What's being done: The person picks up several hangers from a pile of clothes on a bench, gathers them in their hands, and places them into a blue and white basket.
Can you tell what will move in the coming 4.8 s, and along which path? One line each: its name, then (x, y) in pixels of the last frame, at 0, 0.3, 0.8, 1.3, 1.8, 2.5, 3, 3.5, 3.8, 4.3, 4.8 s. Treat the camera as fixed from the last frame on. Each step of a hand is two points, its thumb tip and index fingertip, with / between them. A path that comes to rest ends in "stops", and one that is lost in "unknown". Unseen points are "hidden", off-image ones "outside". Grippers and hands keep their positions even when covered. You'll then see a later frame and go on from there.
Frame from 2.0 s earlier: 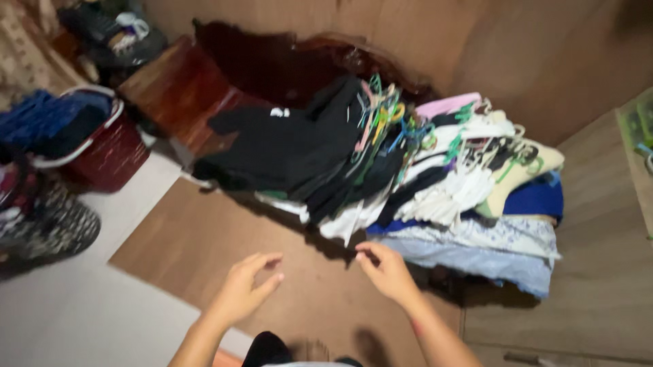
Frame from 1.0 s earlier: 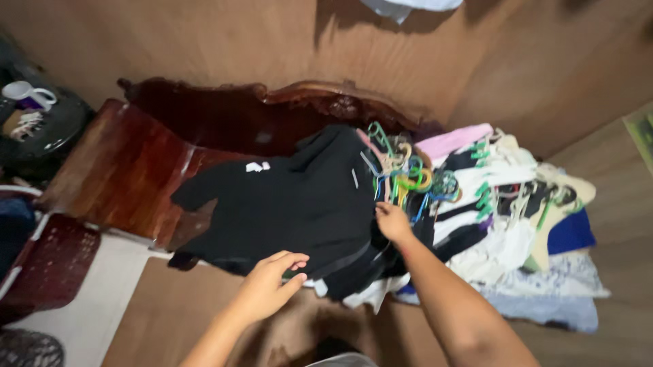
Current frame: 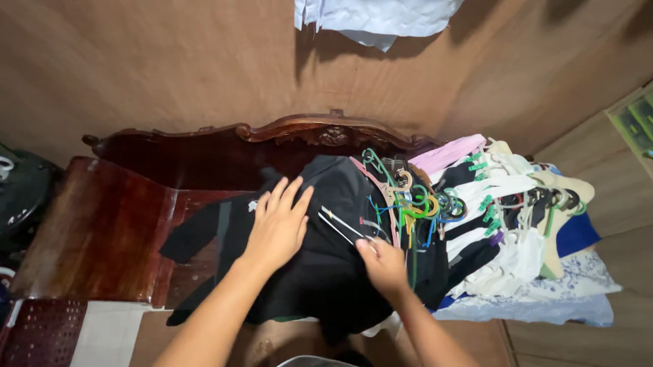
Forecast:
white wire hanger: (349, 230) (348, 248) (343, 260) (369, 240) (385, 222) (337, 255) (304, 233) (342, 204) (328, 210) (298, 207) (347, 215)
black shirt with white tags: (296, 260) (304, 278) (299, 283) (308, 284) (303, 283) (177, 220) (187, 222) stops
dark gray T-shirt with yellow lettering: (335, 186) (335, 186) (335, 186) (335, 186) (335, 186) (335, 186) (335, 186) (335, 186) (311, 215) (293, 212) (386, 301)
blue wire hanger: (380, 212) (380, 212) (380, 212) (380, 212) (380, 212) (380, 212) (380, 212) (380, 212) (366, 213) hidden hidden
left hand: (304, 220)/(310, 193) (311, 239)/(311, 232) (280, 240)/(282, 234) (265, 241)/(267, 234) (272, 240)/(259, 238) (168, 179)/(151, 157) (318, 262)/(324, 250) (335, 241)/(335, 237) (325, 241)/(322, 242) (308, 225)/(308, 224) (312, 225)/(312, 223)
right hand: (362, 244)/(368, 254) (380, 240)/(384, 246) (373, 247)/(375, 255) (405, 238)/(397, 242) (433, 216)/(420, 218) (375, 244)/(368, 250) (351, 250)/(345, 249) (372, 230)/(368, 224) (358, 227)/(367, 223) (341, 267)/(340, 257) (387, 255)/(381, 262)

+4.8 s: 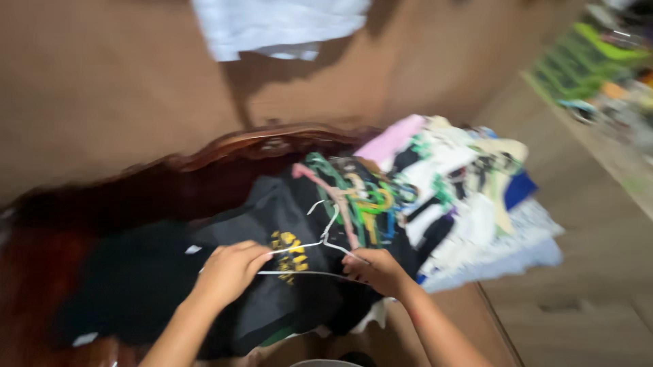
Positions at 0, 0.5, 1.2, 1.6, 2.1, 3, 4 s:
white wire hanger: (296, 259) (396, 289) outside outside outside outside outside
left hand: (269, 257)/(269, 254) (370, 269)/(368, 266) outside outside outside outside outside
right hand: (352, 258)/(348, 266) (453, 328)/(444, 332) outside outside outside outside outside

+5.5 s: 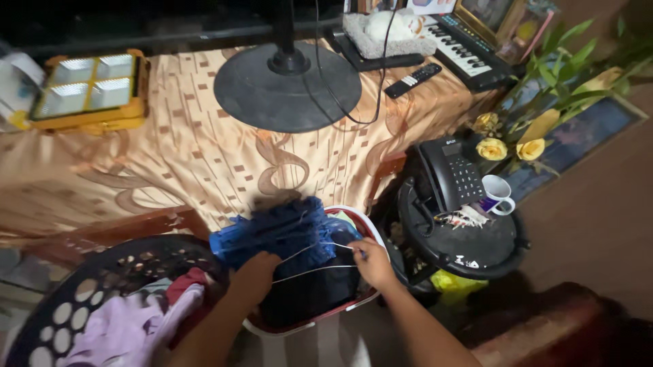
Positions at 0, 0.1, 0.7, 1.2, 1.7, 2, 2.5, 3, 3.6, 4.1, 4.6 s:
white wire hanger: (311, 261) (313, 257) (309, 316) (309, 316) (309, 316) (309, 316) hidden hidden hidden hidden hidden
left hand: (268, 270)/(277, 266) (274, 262)/(281, 257) outside/(291, 366) outside unknown
right hand: (357, 254)/(351, 246) (355, 248)/(351, 242) (383, 344)/(380, 338) outside unknown

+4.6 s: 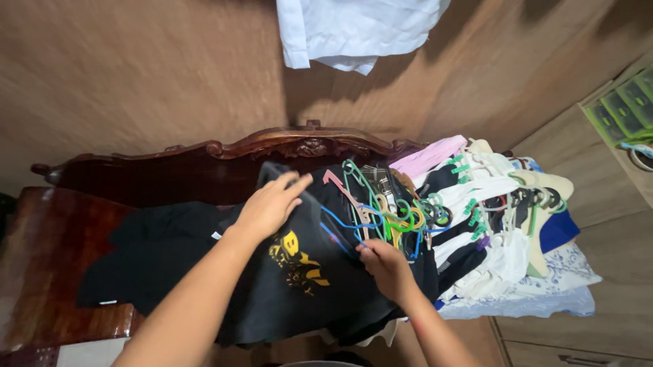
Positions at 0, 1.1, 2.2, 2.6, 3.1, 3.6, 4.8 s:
dark gray T-shirt with yellow lettering: (291, 265) (295, 275) (232, 267) stops
blue wire hanger: (352, 229) (387, 213) (314, 254) (313, 265) (295, 277) (287, 280) (281, 282)
pink plastic hanger: (353, 204) (353, 204) (353, 204) (357, 216) (314, 211) (304, 219) (312, 242)
black shorts: hidden (334, 245) (334, 245) (334, 245) (300, 222) (286, 231) (287, 263)
left hand: (296, 199)/(304, 176) (279, 213)/(282, 210) (337, 258)/(331, 259) (331, 267)/(328, 266) (319, 265)/(314, 249) (301, 260)/(303, 247) (298, 265)/(294, 256)
right hand: (365, 248)/(362, 248) (410, 243)/(409, 254) (367, 248)/(364, 241) (358, 252)/(360, 247) (324, 238)/(320, 231) (318, 239)/(314, 236) (326, 252)/(321, 249)

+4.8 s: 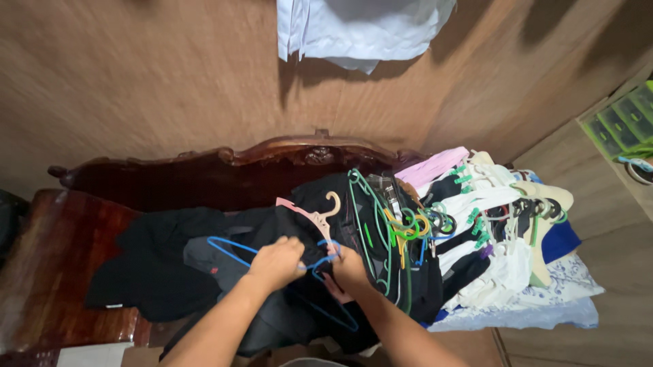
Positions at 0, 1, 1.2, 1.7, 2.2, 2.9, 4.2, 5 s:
blue wire hanger: (286, 277) (258, 244) (265, 254) (275, 247) (289, 268) (296, 262) (276, 280) (289, 280)
pink plastic hanger: (318, 236) (307, 214) (291, 216) (313, 213) (302, 251) (297, 254) (304, 270) (302, 280)
black shorts: (291, 260) (281, 261) (278, 263) (282, 266) (269, 270) stops
left hand: (302, 262)/(298, 254) (272, 247)/(266, 246) (286, 248)/(283, 242) (288, 247)/(288, 244) (300, 255)/(307, 228) (305, 253)/(299, 245) (263, 245)/(259, 240) (265, 261)/(263, 263)
right hand: (329, 252)/(324, 249) (331, 243)/(322, 239) (322, 247)/(314, 246) (339, 244)/(337, 239) (335, 272)/(328, 267) (327, 279)/(331, 273) (344, 274)/(344, 289) (342, 282)/(345, 297)

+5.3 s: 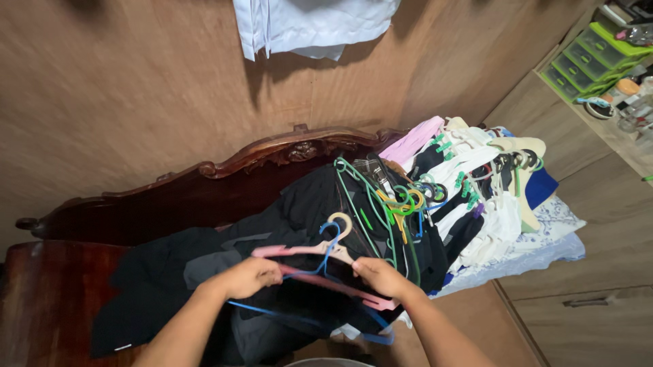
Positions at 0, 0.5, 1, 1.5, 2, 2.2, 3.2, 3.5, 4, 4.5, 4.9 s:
blue wire hanger: (306, 296) (291, 288) (303, 271) (343, 269) (312, 267) (307, 259) (285, 273) (295, 271) (296, 258) (280, 255) (275, 272)
pink plastic hanger: (324, 269) (303, 285) (309, 267) (351, 264) (329, 262) (323, 260) (300, 273) (307, 273) (311, 262) (299, 258) (291, 275)
pale green plastic hanger: (368, 212) (368, 212) (368, 212) (368, 212) (360, 203) (362, 213) (348, 226) (367, 211) (374, 182) (383, 187) (373, 192)
left hand: (278, 280)/(278, 284) (262, 280)/(263, 275) (336, 250)/(322, 230) (362, 229)/(353, 228) (350, 227)/(343, 227) (345, 224)/(339, 229) (326, 241)/(316, 249) (326, 234)/(318, 239) (359, 249)/(350, 247) (337, 252)/(334, 244) (327, 258)/(322, 256)
right hand: (355, 264)/(357, 277) (329, 277)/(337, 287) (342, 274)/(349, 275) (375, 252)/(370, 259) (376, 225)/(386, 219) (373, 226)/(378, 226) (372, 275)/(375, 265) (376, 250)/(370, 240) (367, 230)/(363, 233) (362, 223)/(356, 228) (360, 228)/(357, 231)

